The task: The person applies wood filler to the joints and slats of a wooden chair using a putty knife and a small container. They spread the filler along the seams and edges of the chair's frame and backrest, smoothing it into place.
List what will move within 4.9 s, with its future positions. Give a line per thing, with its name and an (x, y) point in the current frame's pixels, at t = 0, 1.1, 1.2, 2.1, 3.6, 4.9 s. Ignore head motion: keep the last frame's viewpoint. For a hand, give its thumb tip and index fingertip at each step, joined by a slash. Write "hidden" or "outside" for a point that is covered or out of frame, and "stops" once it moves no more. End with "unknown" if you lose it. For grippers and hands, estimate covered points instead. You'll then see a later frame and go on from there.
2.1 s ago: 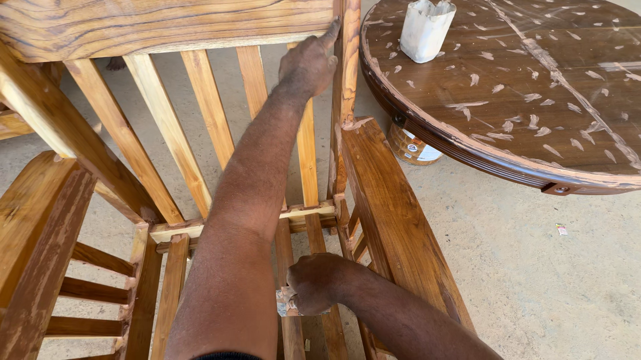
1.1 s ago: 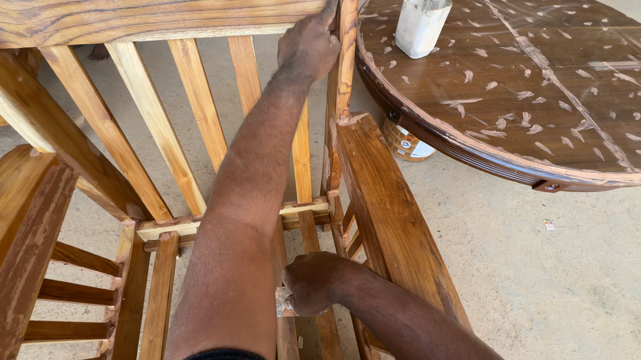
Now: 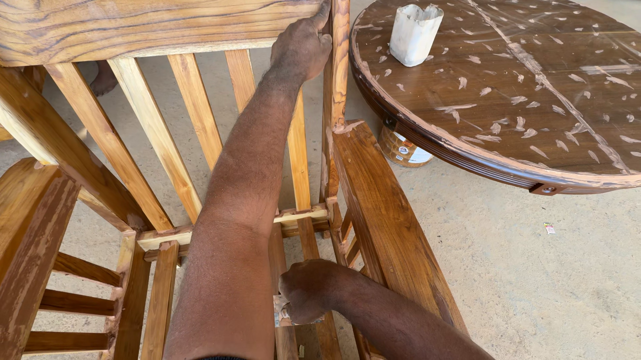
pair of filler-smeared metal putty scrapers: (283, 311) (280, 223) (283, 219) (293, 216) (303, 243) (299, 243)
left hand: (326, 39)/(325, 2) (229, 203)/(226, 182) (247, 242)/(238, 214) (117, 142)/(125, 152) (56, 94)/(13, 42) (70, 90)/(37, 68)
right hand: (295, 311)/(311, 307) (283, 219)/(279, 214) (286, 212)/(284, 212) (298, 213)/(300, 222) (306, 240)/(318, 248) (304, 239)/(314, 247)

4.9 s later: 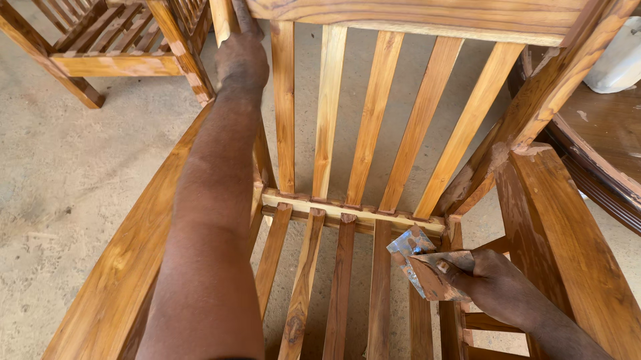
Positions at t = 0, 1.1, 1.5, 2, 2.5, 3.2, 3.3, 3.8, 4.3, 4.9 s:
pair of filler-smeared metal putty scrapers: (431, 267) (431, 266) (429, 267) (430, 267) (431, 268) (439, 249) (435, 251) (427, 251) (434, 247) (436, 250)
left hand: (256, 51)/(239, 26) (276, 50)/(261, 36) (278, 48)/(263, 49) (252, 2)/(243, 8) (252, 48)/(238, 7) (385, 291)/(423, 250) (406, 308)/(424, 253) (415, 320)/(404, 267) (417, 307)/(408, 280) (237, 96)/(265, 46)
right hand: (441, 267)/(446, 278) (442, 267)/(446, 277) (439, 271)/(448, 285) (439, 271)/(438, 272) (440, 270)/(440, 272) (464, 239)/(444, 237) (461, 242)/(441, 238) (449, 241)/(432, 242) (451, 238)/(437, 237) (454, 241)/(441, 241)

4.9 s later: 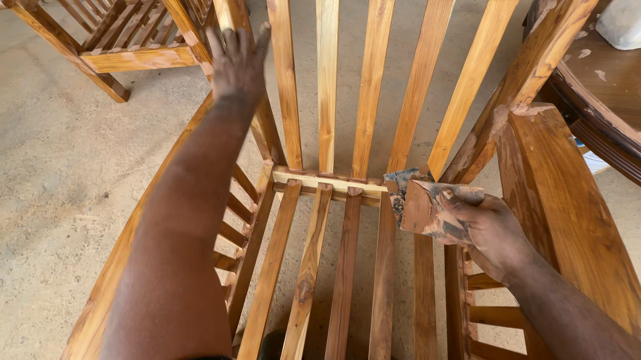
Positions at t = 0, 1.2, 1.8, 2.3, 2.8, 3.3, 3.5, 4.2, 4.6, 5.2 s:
pair of filler-smeared metal putty scrapers: (433, 207) (430, 223) (426, 224) (424, 224) (429, 225) (429, 223) (428, 217) (443, 203) (437, 211) (441, 214)
left hand: (242, 73)/(265, 22) (222, 60)/(239, 19) (207, 51)/(231, 15) (209, 42)/(225, 12) (199, 34)/(210, 9) (228, 26)/(231, 1) (308, 94)/(313, 82) (392, 210)/(391, 207) (282, 58)/(242, 12) (266, 37)/outside
right hand: (449, 197)/(438, 200) (444, 212)/(432, 223) (440, 212)/(429, 226) (432, 212)/(426, 226) (439, 211)/(431, 226) (443, 213)/(430, 222) (442, 210)/(430, 209) (458, 196)/(446, 198) (451, 204)/(441, 211) (458, 204)/(445, 210)

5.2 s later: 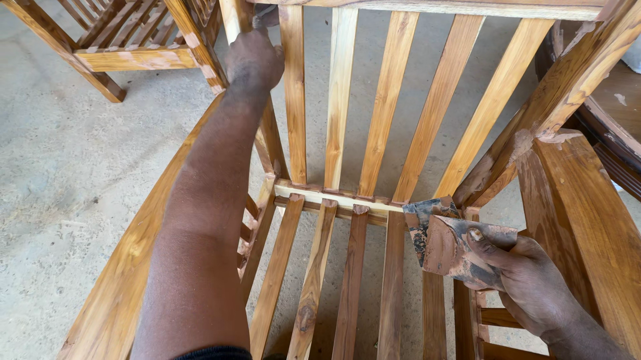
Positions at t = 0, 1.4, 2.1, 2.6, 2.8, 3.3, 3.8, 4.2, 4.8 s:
left hand: (273, 47)/(251, 5) (265, 29)/outside (263, 22)/(242, 4) (256, 57)/(250, 18) (249, 36)/(247, 6) outside outside (190, 31)/(233, 13) (204, 43)/(215, 14)
right hand: (479, 238)/(462, 241) (488, 234)/(471, 239) (481, 241)/(462, 241) (471, 237)/(455, 245) (467, 238)/(452, 243) (469, 241)/(459, 251) (480, 246)/(466, 252) (474, 241)/(461, 250) (462, 237)/(451, 242)

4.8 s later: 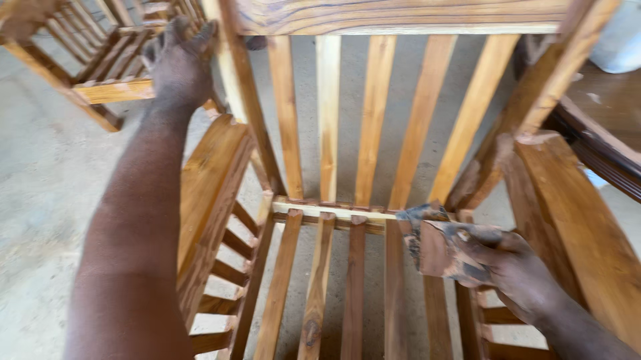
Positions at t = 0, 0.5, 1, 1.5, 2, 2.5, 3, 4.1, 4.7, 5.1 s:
pair of filler-smeared metal putty scrapers: (450, 246) (436, 246) (421, 245) (444, 233) (450, 230) (458, 226) (444, 235) (395, 297) stops
right hand: (458, 237)/(448, 243) (449, 300)/(441, 285) (431, 245)/(422, 244) (455, 226)/(446, 226) (464, 221)/(452, 223) (472, 218)/(465, 220) (458, 225)/(446, 227) (402, 292)/(399, 293) (398, 293)/(400, 299) (392, 295)/(395, 299)

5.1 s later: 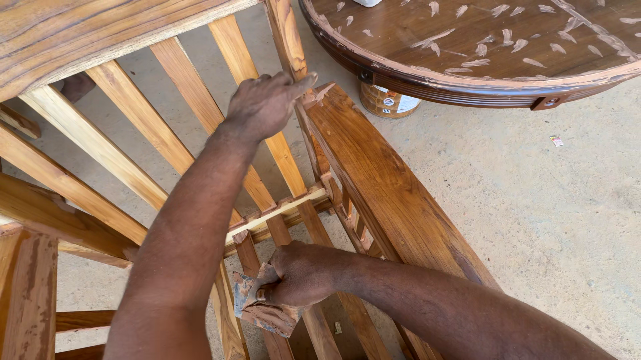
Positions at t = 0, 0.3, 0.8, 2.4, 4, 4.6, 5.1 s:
pair of filler-smeared metal putty scrapers: (266, 300) (266, 300) (269, 301) (286, 266) hidden outside outside
left hand: (289, 102)/(308, 77) (296, 105)/(318, 90) (296, 65)/(311, 48) outside unknown
right hand: (263, 298)/(276, 295) (262, 298)/(285, 297) (263, 300)/(279, 296) (283, 261)/(282, 251) unknown

